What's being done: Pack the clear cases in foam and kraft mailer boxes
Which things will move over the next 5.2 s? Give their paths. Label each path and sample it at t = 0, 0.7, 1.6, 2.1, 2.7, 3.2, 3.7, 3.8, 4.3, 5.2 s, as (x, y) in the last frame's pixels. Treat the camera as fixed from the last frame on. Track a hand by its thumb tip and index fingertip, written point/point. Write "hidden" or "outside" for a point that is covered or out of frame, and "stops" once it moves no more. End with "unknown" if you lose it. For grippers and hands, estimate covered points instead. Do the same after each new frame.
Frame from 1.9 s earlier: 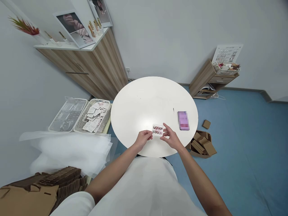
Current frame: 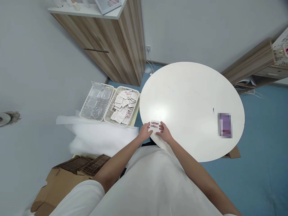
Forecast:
white card of press-on nails: (155, 125) (154, 124) (149, 117) stops
left hand: (152, 131)/(151, 123) (151, 133)/(150, 122) (146, 124)/(144, 116) (145, 134)/(142, 127) (129, 161)/(128, 150) (108, 159)/(107, 147) (88, 131)/(86, 126) (88, 125)/(84, 121) (87, 119)/(85, 114) (84, 121)/(80, 117)
right hand: (156, 133)/(161, 121) (157, 133)/(160, 121) (154, 125)/(157, 115) (167, 137)/(164, 127) (149, 149)/(146, 141) (124, 151)/(124, 144) (106, 119)/(101, 116) (100, 115)/(95, 112) (94, 113)/(94, 110) (90, 106)/(93, 104)

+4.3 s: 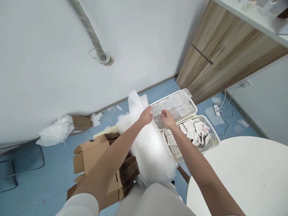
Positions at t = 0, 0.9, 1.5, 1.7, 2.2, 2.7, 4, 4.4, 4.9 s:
clear hinged plastic case: (157, 111) (164, 111) (162, 149) (161, 189) outside outside outside outside outside
left hand: (152, 115)/(154, 108) (152, 118)/(151, 110) (153, 151)/(150, 135) (155, 178)/(157, 164) outside outside outside outside outside
right hand: (161, 115)/(161, 111) (170, 114)/(171, 111) (169, 152)/(173, 147) (171, 193)/(174, 175) outside outside outside outside outside

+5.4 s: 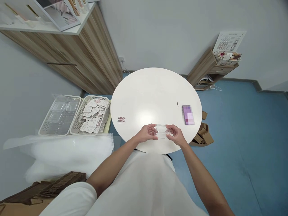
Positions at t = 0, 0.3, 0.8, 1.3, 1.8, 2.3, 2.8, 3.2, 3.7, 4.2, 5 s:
white card of press-on nails: (122, 119) (122, 119) (122, 119) (122, 119) (122, 119) (122, 119) (122, 119) (122, 119) (122, 120) (123, 121) (156, 132)
clear hinged plastic case: (161, 131) (161, 131) (159, 131) (160, 132) (161, 128) (160, 127) stops
left hand: (158, 139)/(159, 126) (157, 142)/(157, 128) (156, 143)/(156, 129) (157, 141)/(156, 129) (158, 138)/(156, 130) (158, 138)/(157, 131) (156, 137)/(154, 129) (124, 129)/(124, 123) (121, 124)/(120, 115) (121, 125)/(120, 117) (152, 137)/(154, 127)
right hand: (167, 134)/(167, 128) (169, 125)/(167, 127) (164, 131)/(163, 127) (163, 136)/(166, 130) (164, 133)/(166, 127) (165, 134)/(165, 128) (164, 132)/(166, 127) (139, 130)/(141, 122) (126, 124)/(127, 116) (126, 125)/(126, 117) (160, 138)/(160, 127)

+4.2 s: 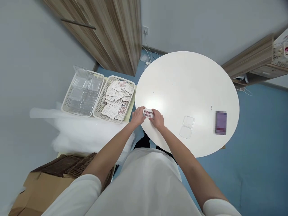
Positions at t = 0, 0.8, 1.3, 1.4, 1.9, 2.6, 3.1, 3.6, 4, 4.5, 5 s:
white card of press-on nails: (148, 113) (183, 134) (184, 132) (185, 132) (185, 132) (190, 133) (189, 142) (192, 145) (193, 140) (196, 141) hidden
clear hinged plastic case: (187, 127) (187, 127) (187, 127) (187, 127) (187, 128) (192, 130) (193, 137) (193, 144) (194, 141) (196, 141) (170, 134)
left hand: (145, 117)/(145, 109) (178, 138)/(181, 128) (180, 136)/(183, 126) (181, 136)/(183, 126) (181, 137)/(181, 132) (187, 136)/(183, 128) (186, 145)/(183, 135) (186, 145)/(183, 136) (185, 142)/(183, 134) (190, 145)/(185, 136) (166, 139)/(163, 133)
right hand: (150, 119)/(151, 110) (186, 141)/(189, 130) (187, 138)/(188, 128) (187, 138)/(188, 128) (188, 138)/(189, 128) (197, 137)/(196, 130) (203, 137)/(200, 130) (209, 147)/(202, 141) (207, 150)/(203, 142) (204, 148)/(203, 140) (178, 140)/(179, 134)

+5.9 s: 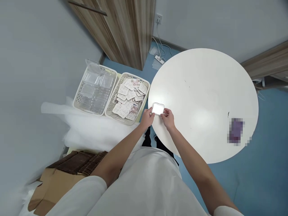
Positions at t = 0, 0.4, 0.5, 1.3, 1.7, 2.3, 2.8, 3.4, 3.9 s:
white foam sheet: (94, 127) (94, 127) (94, 127) (94, 127) (94, 127) (104, 130) (98, 132) (76, 161) (112, 157)
left hand: (154, 113)/(153, 107) (154, 111)/(154, 103) (154, 112)/(153, 103) (155, 134)/(150, 125) (145, 152)/(140, 146) (132, 159)/(123, 149) (133, 160)/(127, 148) (127, 169)/(119, 150) (114, 159)/(115, 144)
right hand: (162, 114)/(164, 109) (162, 110)/(164, 106) (162, 110)/(164, 105) (168, 129)/(168, 122) (157, 142)/(155, 137) (128, 140)/(129, 127) (124, 134)/(127, 131) (66, 200)/(71, 191) (138, 178)/(136, 166)

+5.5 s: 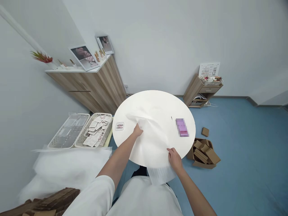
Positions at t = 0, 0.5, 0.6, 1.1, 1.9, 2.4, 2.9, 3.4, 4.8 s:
white card of press-on nails: (120, 127) (120, 127) (120, 127) (120, 127) (120, 127) (120, 127) (120, 127) hidden (154, 143)
clear hinged plastic case: (120, 127) (120, 127) (120, 127) (120, 127) (120, 127) (120, 127) (120, 127) (120, 127) (154, 142)
white foam sheet: (152, 143) (150, 129) (150, 128) (152, 126) stops
right hand: (171, 153)/(166, 149) (164, 148)/(163, 144) (163, 146)/(163, 142) (157, 151)/(161, 141) unknown

